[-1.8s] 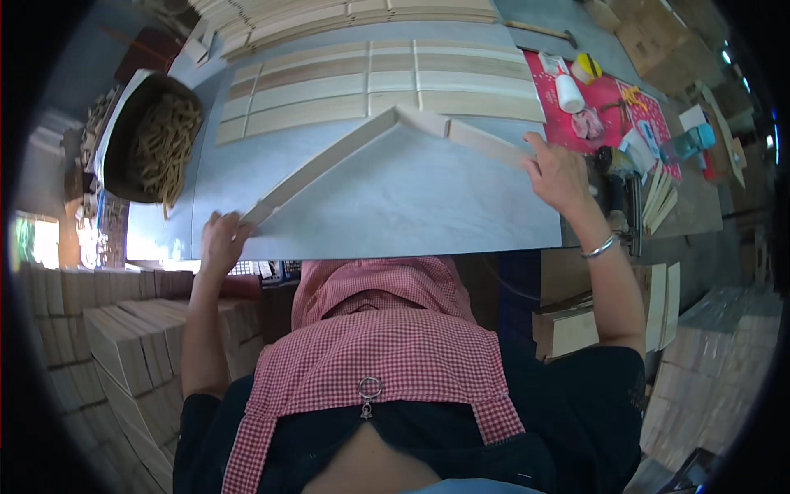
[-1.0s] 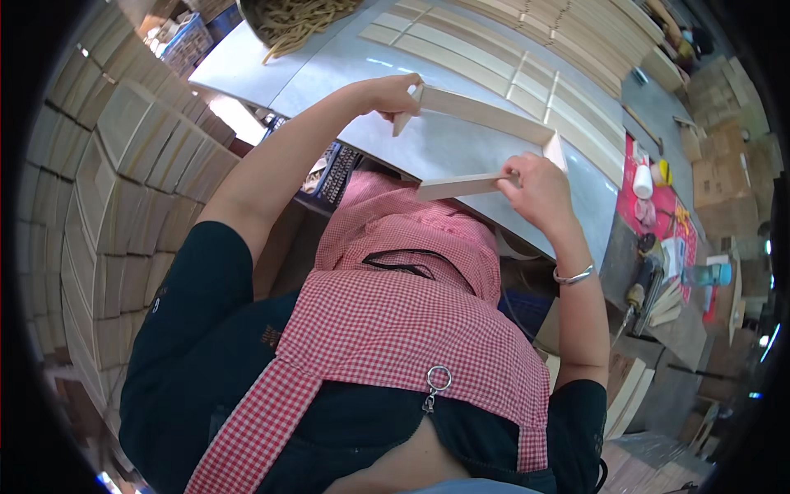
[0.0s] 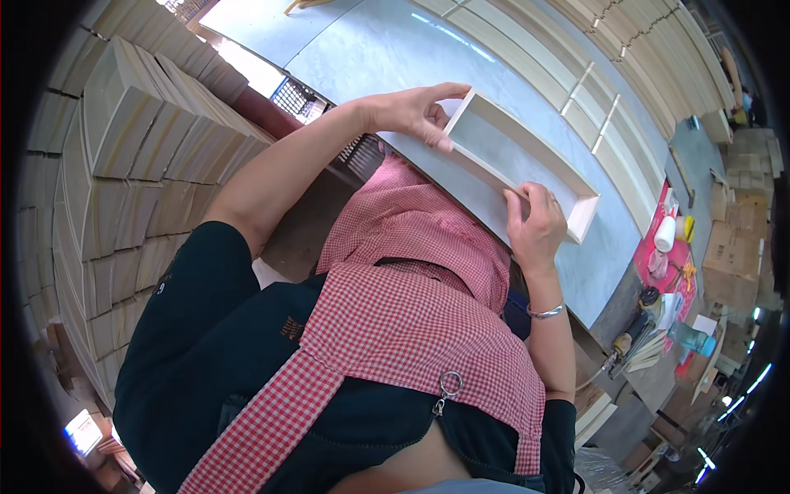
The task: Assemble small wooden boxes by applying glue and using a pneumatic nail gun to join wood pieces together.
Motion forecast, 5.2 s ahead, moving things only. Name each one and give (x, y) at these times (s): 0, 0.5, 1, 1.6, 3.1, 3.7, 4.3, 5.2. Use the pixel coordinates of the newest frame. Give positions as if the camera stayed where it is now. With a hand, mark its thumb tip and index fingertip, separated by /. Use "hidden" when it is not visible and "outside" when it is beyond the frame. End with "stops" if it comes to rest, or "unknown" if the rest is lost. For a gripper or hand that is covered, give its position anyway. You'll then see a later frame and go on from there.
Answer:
folding wooden box frame: (521, 164) (522, 162) (515, 149) (513, 164) (525, 164) (516, 164) (515, 167) (549, 166)
left hand: (459, 147)/(469, 99) (442, 157)/(469, 95) (454, 161)/(479, 103) (456, 171)/(484, 109) (443, 149)/(471, 92) (433, 154)/(463, 92) (432, 154)/(461, 93) (508, 76)/(458, 144)
right hand: (512, 193)/(523, 194) (466, 167)/(453, 139) (459, 156)/(446, 131) outside (428, 163)/(441, 164) (597, 243)/(611, 218) (577, 229)/(592, 205) (623, 191)/(613, 193)

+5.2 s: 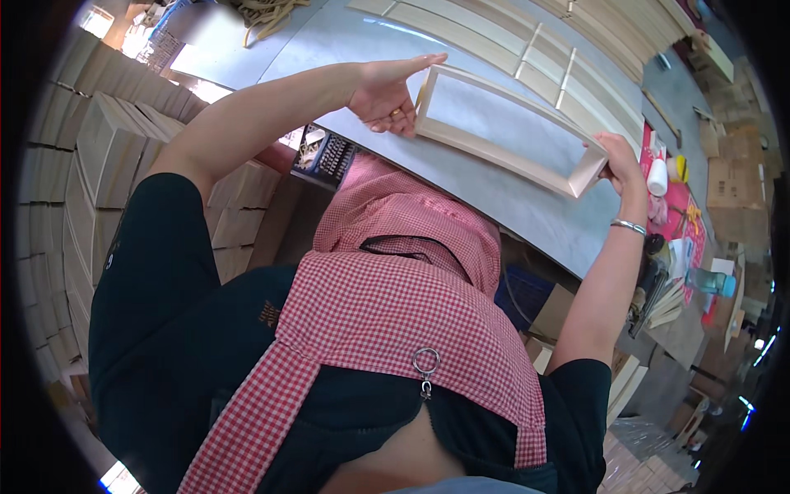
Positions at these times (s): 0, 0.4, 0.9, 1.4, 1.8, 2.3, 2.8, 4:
folding wooden box frame: (509, 130) (497, 130) (489, 141) (490, 147) (497, 143) (506, 137) (508, 137) (486, 138)
tan rubber band: (423, 96) hidden hidden hidden (505, 108) (518, 105) (521, 114) (408, 100)
white glue bottle with red nozzle: (658, 175) (658, 175) (658, 175) (658, 175) (658, 175) (658, 175) (658, 175) (640, 176)
left hand: (441, 53)/(413, 129) (417, 130)/(428, 72) (403, 139)/(422, 82) (429, 101)/(432, 82) (424, 116)/(433, 69) (433, 111)/(445, 62) (415, 98)/(429, 56) (390, 91)/(395, 101)
right hand: (595, 138)/(586, 142) (600, 164)/(594, 147) (577, 178)/(578, 160) (574, 189)/(582, 169) (579, 212)/(598, 195) (585, 205)/(603, 191) (583, 196)/(602, 179) (642, 185)/(649, 184)

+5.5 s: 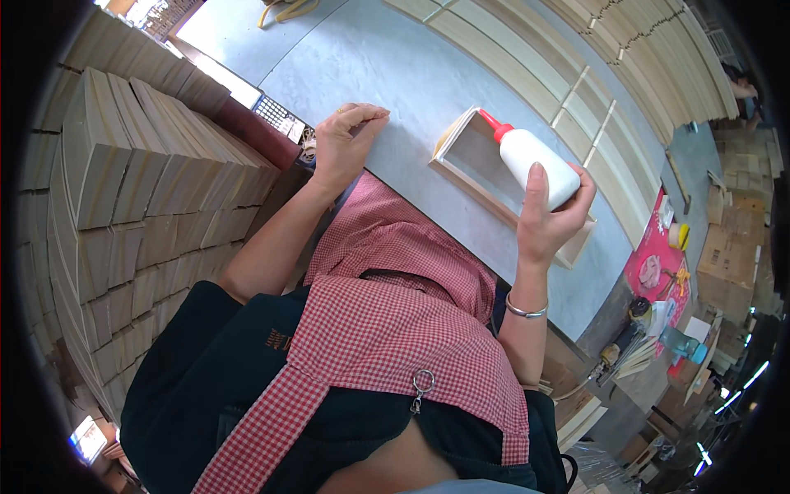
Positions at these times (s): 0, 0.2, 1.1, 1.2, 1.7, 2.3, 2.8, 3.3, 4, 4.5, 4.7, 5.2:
folding wooden box frame: (506, 183) (506, 183) (506, 183) (506, 183) (506, 183) (506, 183) (506, 183) (506, 183) (506, 183) (506, 183) (518, 194) (504, 207)
white glue bottle with red nozzle: (536, 165) (548, 176) (607, 263) (611, 270) (608, 295) (554, 279) (515, 231) (562, 293) (591, 328) (661, 236) stops
left hand: (381, 121)/(385, 114) (380, 120)/(383, 114) (373, 119)/(375, 110) (373, 118)/(374, 110) (372, 116)/(374, 107) (377, 116)/(380, 110) (379, 120)/(383, 113) (378, 118)/(380, 111) (376, 117)/(375, 104) (418, 140)/(419, 144) (429, 148)/(430, 152) (403, 144)/(411, 136)
right hand: (532, 168)/(567, 165) (546, 178)/(577, 177) (610, 266)/(625, 271) (613, 272)/(628, 277) (609, 298)/(624, 301) (560, 289)/(576, 280) (515, 235)/(546, 222) (566, 297)/(587, 293) (598, 333)/(604, 333) (656, 239)/(659, 257) (659, 246)/(664, 261) (565, 267)/(567, 256)

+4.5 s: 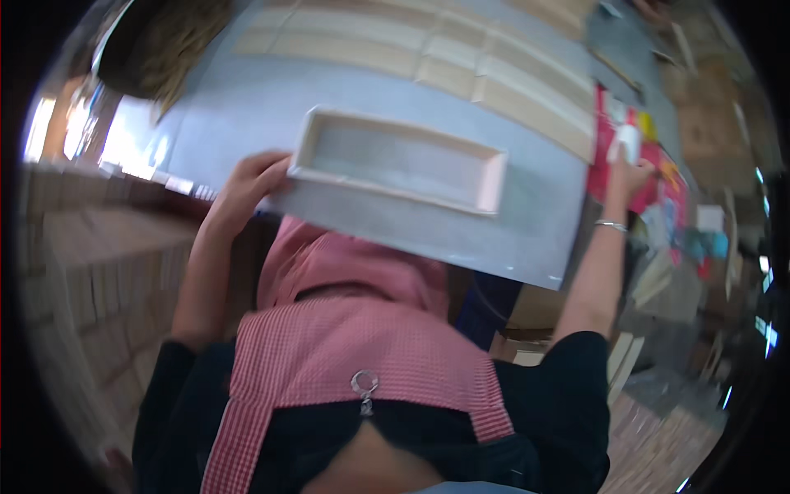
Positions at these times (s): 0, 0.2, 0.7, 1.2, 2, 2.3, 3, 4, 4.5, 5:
folding wooden box frame: (401, 161) (412, 163) (413, 182) (402, 181) (402, 181) (402, 181) (402, 181) (402, 181) (368, 169) (360, 167)
flat rectangular wooden panel: hidden hidden hidden (540, 370) (547, 435) (602, 240) (390, 160) (408, 166) (373, 135) (369, 131)
left hand: (289, 158)/(300, 160) (306, 159)/(312, 163) (296, 165)/(302, 154) (261, 136)/(267, 127) (295, 163)/(298, 141) (297, 169)/(298, 152) (313, 163)/(309, 148) (303, 163)/(303, 150) (267, 167)/(264, 160) (255, 175)/(249, 170)
right hand: (623, 148)/(636, 165) (631, 154)/(645, 168) (512, 217)/(510, 206) (572, 363)/(580, 370) (570, 395)/(572, 403) (561, 305)/(609, 261) (465, 218)/(456, 142) (514, 237)/(528, 214) (480, 187)/(480, 183) (469, 175)/(476, 180)

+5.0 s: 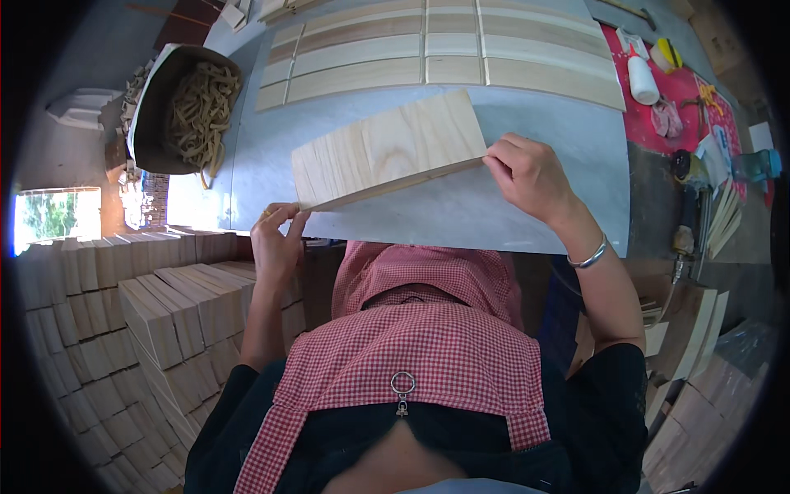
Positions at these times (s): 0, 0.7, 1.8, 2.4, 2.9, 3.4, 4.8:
folding wooden box frame: (395, 183) (382, 166) (387, 175) (391, 175) (390, 176) (390, 176) hidden
yellow pneumatic nail gun: (689, 191) (689, 191) (689, 191) (689, 191) (687, 183) (704, 174) (557, 122)
left hand: (304, 215)/(297, 212) (453, 176)/(434, 140) (459, 162)/(438, 134) (459, 160)/(436, 133) (462, 159)/(438, 131) (469, 152)/(448, 126) (475, 158)/(464, 121)
right hand: (498, 160)/(504, 163) (467, 111)/(469, 105) (500, 167)/(498, 164) (498, 164)/(497, 164) (683, 206)/(702, 200) (690, 204)/(698, 203) (540, 162)/(558, 161)

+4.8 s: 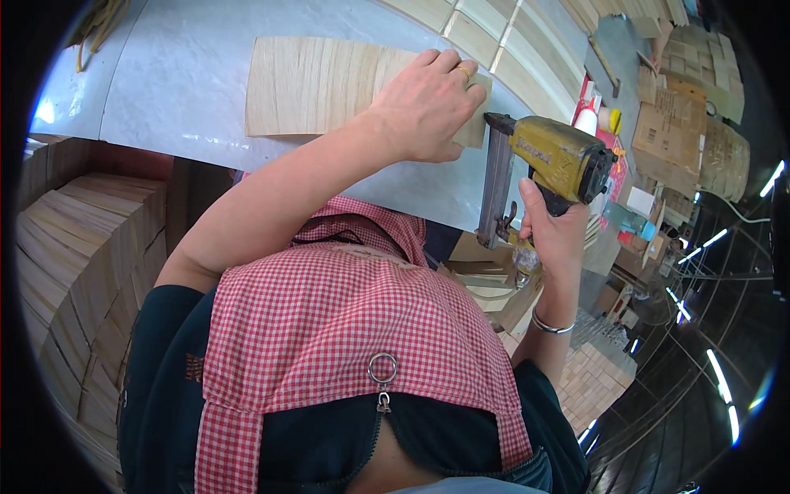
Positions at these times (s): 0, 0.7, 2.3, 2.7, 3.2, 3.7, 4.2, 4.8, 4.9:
folding wooden box frame: hidden hidden (404, 132) (401, 132) (320, 107) (322, 105) (308, 102) stops
flat rectangular wooden panel: (364, 89) (364, 94) (408, 85) (408, 85) (411, 81) (411, 86) (396, 70) stops
yellow pneumatic nail gun: (549, 158) (562, 117) (526, 184) (525, 173) (453, 179) (420, 185) (414, 144) (416, 122) (416, 120)
left hand: (450, 132)/(461, 95) (452, 131)/(459, 92) (335, 114)/(351, 72) (334, 106)/(347, 70) (324, 128)/(332, 73) (330, 131)/(344, 55) (290, 121)/(279, 36) (271, 125)/(253, 49) (271, 125)/(253, 49)
right hand: (526, 183)/(532, 184) (543, 145)/(545, 151) (505, 205)/(513, 202) (504, 200)/(515, 194) (443, 218)/(462, 189) (402, 225)/(422, 212) (406, 193)/(435, 170) (406, 180)/(436, 155) (406, 183)/(434, 154)

